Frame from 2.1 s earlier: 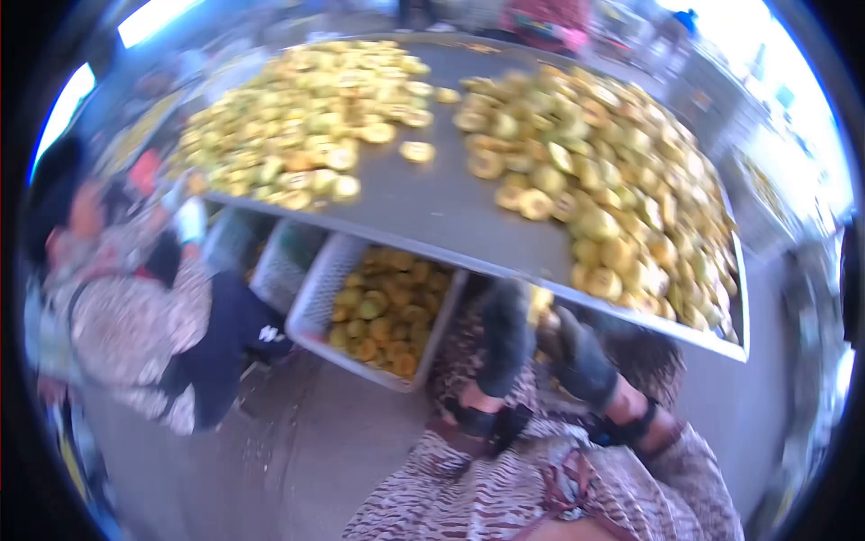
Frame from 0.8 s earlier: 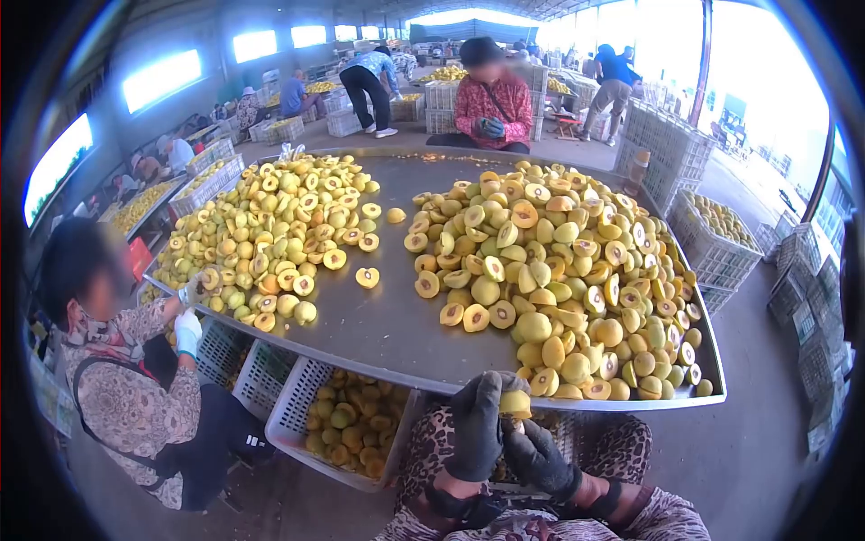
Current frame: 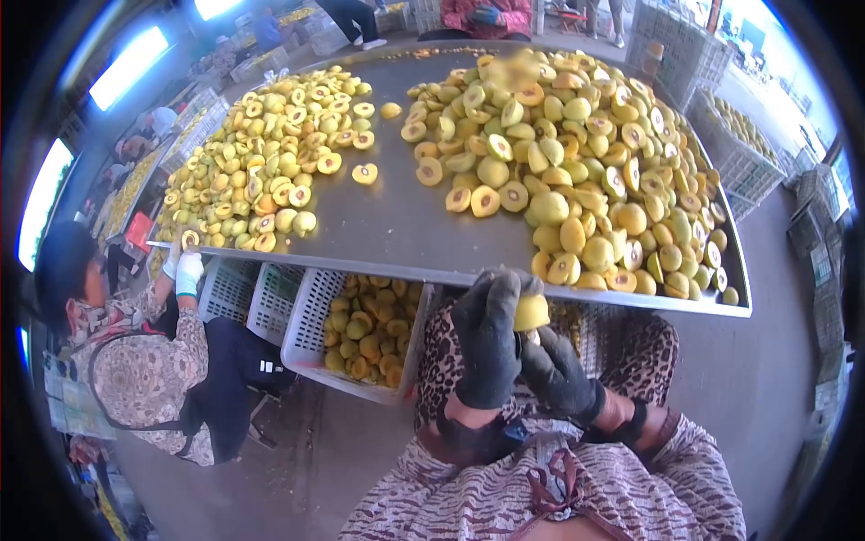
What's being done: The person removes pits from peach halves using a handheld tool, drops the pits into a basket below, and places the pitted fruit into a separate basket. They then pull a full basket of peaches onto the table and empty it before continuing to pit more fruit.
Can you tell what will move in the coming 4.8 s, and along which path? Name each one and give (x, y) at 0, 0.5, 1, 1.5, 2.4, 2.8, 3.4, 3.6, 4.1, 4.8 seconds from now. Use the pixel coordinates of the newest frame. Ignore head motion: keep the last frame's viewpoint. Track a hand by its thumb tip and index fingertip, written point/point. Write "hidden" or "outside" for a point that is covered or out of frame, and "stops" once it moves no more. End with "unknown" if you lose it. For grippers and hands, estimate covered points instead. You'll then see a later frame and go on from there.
metal pitting tool: (531, 335) (530, 342) (540, 326) (550, 309) (480, 303) (523, 309) (589, 318) (562, 352) (538, 286) (528, 284)
yellow peach half: (458, 199) (458, 199) (458, 199) (448, 194) (464, 294) (485, 285) (374, 289) hidden hidden hidden
yellow peach half: (485, 202) (485, 202) (485, 202) (485, 202) (485, 202) (485, 202) (485, 202) (485, 202) (491, 239) (515, 272)
left hand: (508, 279)/(532, 290) (501, 273)/(532, 294) (400, 229)/(394, 222) (450, 187)/(451, 188) (434, 278)/(461, 272) (453, 278)/(472, 268) (355, 269)/(367, 276) (444, 206)/(427, 195) (472, 222)/(499, 221) (478, 255)/(511, 246)
right hand: (527, 345)/(510, 342) (526, 354)/(517, 359) (556, 373)/(554, 364) (544, 320)/(542, 316) (477, 319)/(480, 315) (500, 332)/(497, 310) (590, 329)/(584, 334) (561, 364)/(566, 360) (541, 302)/(540, 289) (522, 304)/(528, 289)

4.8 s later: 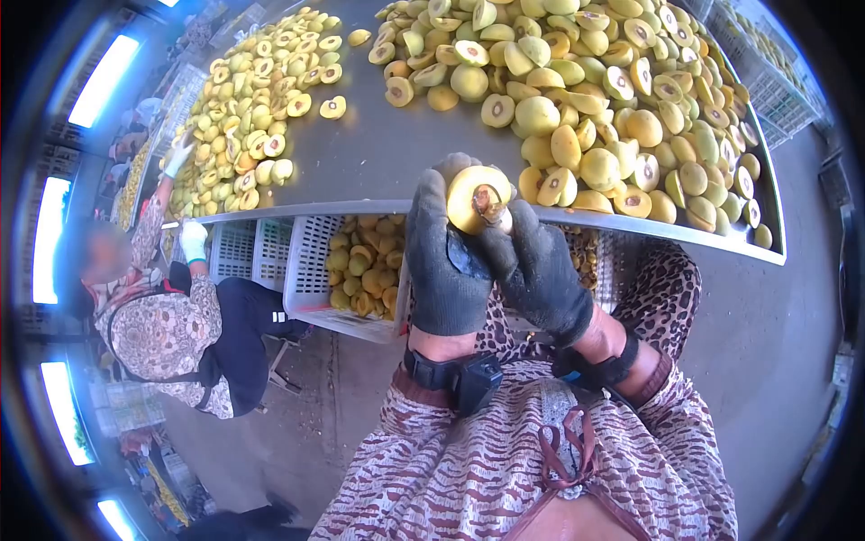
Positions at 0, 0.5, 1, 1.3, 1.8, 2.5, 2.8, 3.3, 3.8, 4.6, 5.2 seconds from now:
metal pitting tool: (493, 211) (513, 274) (553, 260) (562, 232) (556, 293) (545, 276) (561, 230) (542, 210) (534, 214) (566, 236) (575, 278)
yellow peach half: (477, 197) (500, 234) hidden hidden hidden hidden hidden hidden hidden hidden hidden
yellow peach half: (497, 111) (497, 111) (498, 111) (500, 134) (491, 148) (531, 184) (536, 198) (533, 194) (525, 195) (563, 225) (585, 273)
left hand: (417, 184)/(463, 167) (474, 195)/(507, 212) (493, 105)/(475, 106) (490, 123)/(484, 121) (482, 155)/(484, 129) (481, 181)/(514, 153) (490, 192)/(521, 157) (487, 183)/(517, 157) (481, 176)/(518, 165) (522, 181)/(561, 190) (541, 201)/(582, 227)
right hand: (484, 238)/(495, 217) (526, 292)/(528, 313) (558, 276)/(570, 274) (555, 259)/(563, 261) (578, 321)/(599, 305) (563, 304)/(586, 288) (549, 259)/(563, 252) (530, 233)/(544, 233) (517, 235)/(533, 223) (550, 256)/(559, 248) (567, 297)/(557, 278)

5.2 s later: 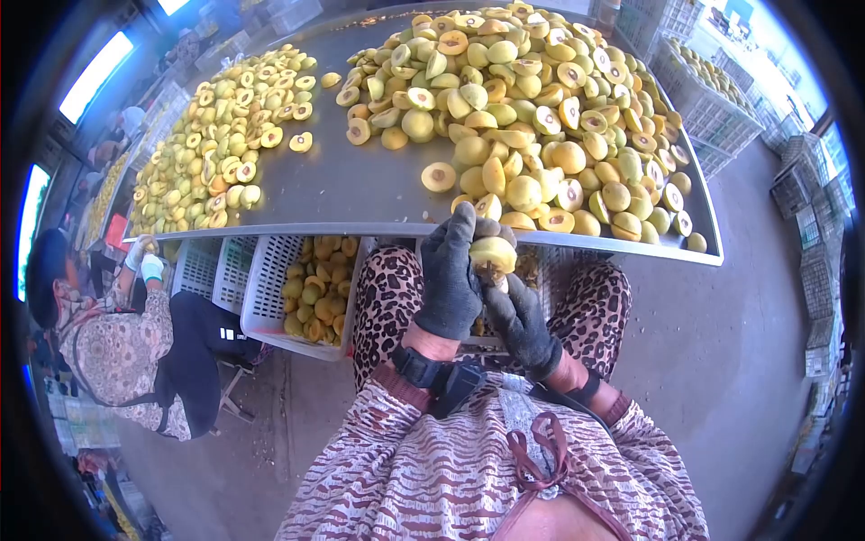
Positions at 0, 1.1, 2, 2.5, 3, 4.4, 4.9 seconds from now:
metal pitting tool: (496, 277) hidden (497, 255) (489, 230) (494, 263) (505, 241) (490, 241)
yellow peach half: (492, 256) (496, 279) hidden hidden hidden hidden hidden
yellow peach half: (438, 177) (438, 177) (444, 172) (484, 213) (500, 234) hidden hidden
large yellow peach half: (472, 150) (472, 150) (472, 150) (472, 150) (472, 150) (466, 195) (488, 222)
left hand: (456, 205)/(494, 227) (466, 206)/(486, 252) (451, 173)/(446, 163) (474, 210)/(476, 201) (478, 192)/(502, 221) (441, 172)/(464, 171) (446, 188)/(482, 195)
right hand: (489, 292)/(481, 279) (469, 321)/(453, 306) (489, 269)/(498, 275) (481, 242)/(482, 237) (485, 273)/(471, 273) (495, 253)/(494, 251) (483, 256)/(485, 250)

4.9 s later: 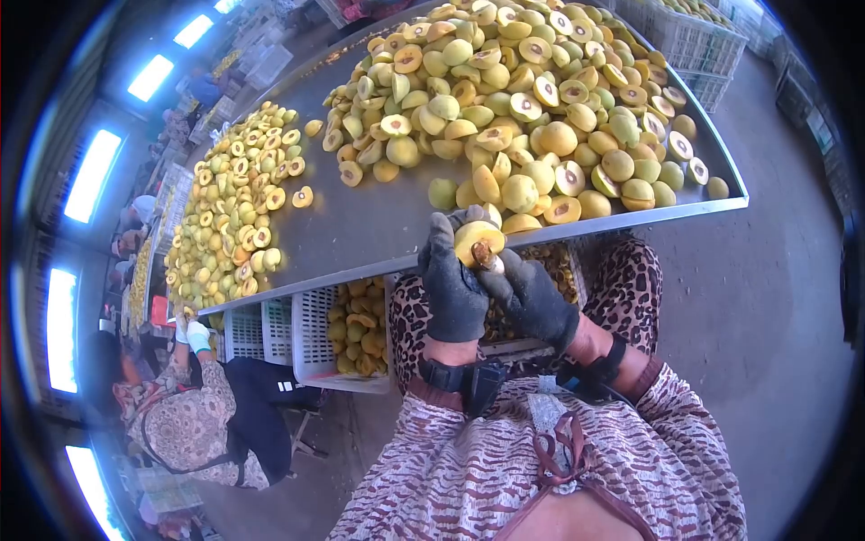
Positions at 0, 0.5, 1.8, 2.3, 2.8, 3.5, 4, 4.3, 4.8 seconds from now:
metal pitting tool: (488, 258) (468, 291) (503, 261) (501, 271) (501, 276) (490, 275) (482, 272) (479, 278) (491, 276)
large yellow peach half: (477, 243) (455, 266) hidden hidden hidden hidden hidden hidden hidden
greenish peach half: (442, 193) (442, 193) (463, 231) (481, 262) (481, 267) (473, 258) (473, 255) (470, 261) (533, 261)
left hand: (426, 222)/(467, 216) (407, 238)/(451, 240) (433, 226)/(463, 225) (449, 243)/(478, 246) (448, 247)/(482, 251) (431, 231)/(466, 235) (424, 232)/(462, 236) (414, 238)/(458, 241) (461, 242)/(509, 233)
right hand: (483, 276)/(487, 267) (468, 309)/(455, 296) (499, 275)/(503, 278) (496, 291)/(503, 289) (495, 294)/(508, 293) (482, 290)/(480, 295) (473, 286)/(473, 288) (471, 294)/(471, 294) (487, 293)/(478, 296)

